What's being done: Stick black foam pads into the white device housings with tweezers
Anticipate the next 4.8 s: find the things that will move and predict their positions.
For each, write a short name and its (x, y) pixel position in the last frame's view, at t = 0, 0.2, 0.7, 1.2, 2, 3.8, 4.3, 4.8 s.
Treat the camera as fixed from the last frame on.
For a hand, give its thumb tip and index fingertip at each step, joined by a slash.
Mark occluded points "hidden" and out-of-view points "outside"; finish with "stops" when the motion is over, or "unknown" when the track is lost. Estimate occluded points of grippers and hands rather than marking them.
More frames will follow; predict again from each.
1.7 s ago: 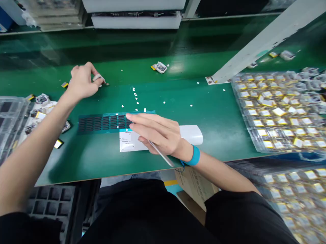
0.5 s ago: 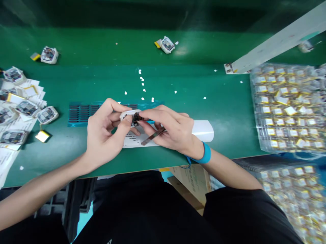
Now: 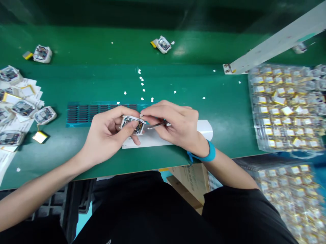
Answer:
metal tweezers: (158, 125) (150, 133) (148, 134) (143, 139) (157, 109) (154, 115) (170, 106) (170, 106)
white device housing with battery: (133, 125) (131, 128) (129, 125) (130, 126) (132, 130) (128, 139) (132, 130) (134, 131)
left hand: (145, 123)/(142, 121) (144, 123)/(141, 123) (137, 118)/(129, 117) (135, 122)/(127, 124) (141, 128)/(134, 125) (129, 140)/(128, 140) (142, 141)/(149, 129) (140, 143)/(153, 129)
right hand: (147, 115)/(140, 116) (155, 114)/(138, 117) (151, 116)/(137, 117) (149, 123)/(133, 118) (134, 121)/(137, 125) (142, 109)/(142, 132) (152, 108)/(141, 119) (153, 108)/(147, 122)

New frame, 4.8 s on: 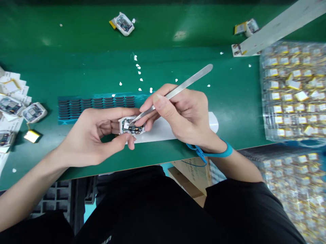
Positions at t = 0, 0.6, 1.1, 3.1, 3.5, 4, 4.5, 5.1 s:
metal tweezers: (171, 94) (168, 95) (167, 95) (167, 136) (154, 142) (158, 148) (157, 141) (155, 134)
white device housing with battery: (131, 126) (133, 129) (134, 131) (116, 93) (111, 97) (117, 106) (116, 100) (55, 32)
left hand: (139, 138)/(152, 123) (138, 142)/(153, 131) (137, 138)/(150, 134) (122, 96)/(118, 101) (117, 101)/(102, 107) (122, 109)/(109, 115) (128, 102)/(121, 92) (68, 46)/(56, 33)
right hand: (150, 98)/(145, 116) (148, 101)/(142, 117) (147, 103)/(141, 117) (138, 126)/(130, 124) (136, 135)/(128, 132) (137, 138)/(131, 132) unknown

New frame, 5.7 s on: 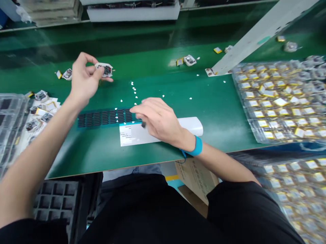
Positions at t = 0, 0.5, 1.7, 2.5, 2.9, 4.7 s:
metal tweezers: (144, 124) (144, 123) (150, 126) (145, 131) (141, 127) (149, 103)
white device housing with battery: (104, 70) (123, 111) (124, 121) (124, 122) (122, 121) hidden
left hand: (114, 67)/(100, 66) (135, 111)/(132, 106) (136, 123)/(137, 117) (133, 123)/(135, 120) (133, 121)/(129, 115) unknown
right hand: (137, 115)/(129, 115) (136, 116)/(131, 107) (142, 113)/(134, 113) (146, 115)/(132, 113) (144, 114)/(132, 113) (140, 103)/(139, 122)

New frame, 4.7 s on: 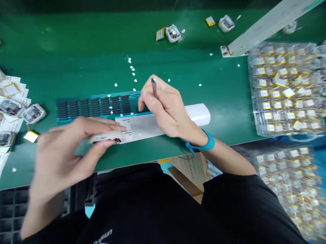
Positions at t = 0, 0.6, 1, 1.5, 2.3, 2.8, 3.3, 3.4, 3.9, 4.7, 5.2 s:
metal tweezers: (154, 89) (148, 97) (147, 96) (153, 87) (152, 87) (150, 88) (150, 89) (150, 89) (152, 89) (149, 88) (148, 90)
white device housing with battery: hidden (117, 137) (119, 138) (117, 141) (131, 120) (130, 118) (131, 119) (131, 119) (130, 119) (122, 110) (123, 110)
right hand: (145, 90)/(138, 114) (131, 94)/(134, 116) (132, 87)/(133, 112) (136, 75)/(137, 102) (138, 86)/(138, 104) (136, 81)/(137, 103) (136, 82)/(136, 104) (135, 83)/(137, 104) (137, 85)/(137, 105) (132, 92)/(136, 105) (133, 94)/(131, 101)

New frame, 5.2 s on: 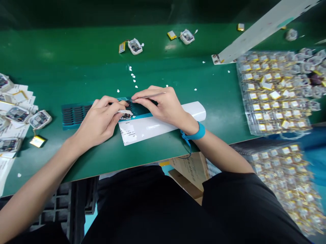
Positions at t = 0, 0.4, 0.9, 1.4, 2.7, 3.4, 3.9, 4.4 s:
metal tweezers: (149, 96) (150, 95) (142, 100) (147, 88) (161, 83) (159, 131) (145, 131) (149, 126)
white device housing with battery: (125, 115) (126, 115) (126, 114) (105, 100) (9, 70) (103, 95) (108, 103) (111, 103)
left hand: (122, 114)/(129, 113) (122, 113)/(128, 113) (122, 111)/(128, 111) (102, 98)/(103, 99) (53, 82)/(73, 91) (107, 95)/(100, 97) (115, 101)/(101, 108) (117, 103)/(107, 106)
right hand: (135, 99)/(133, 106) (135, 100)/(131, 103) (132, 96)/(124, 97) (133, 95)/(132, 102) (142, 84)/(131, 85) (135, 119)/(121, 117) (129, 123)/(117, 123) (130, 120)/(119, 118)

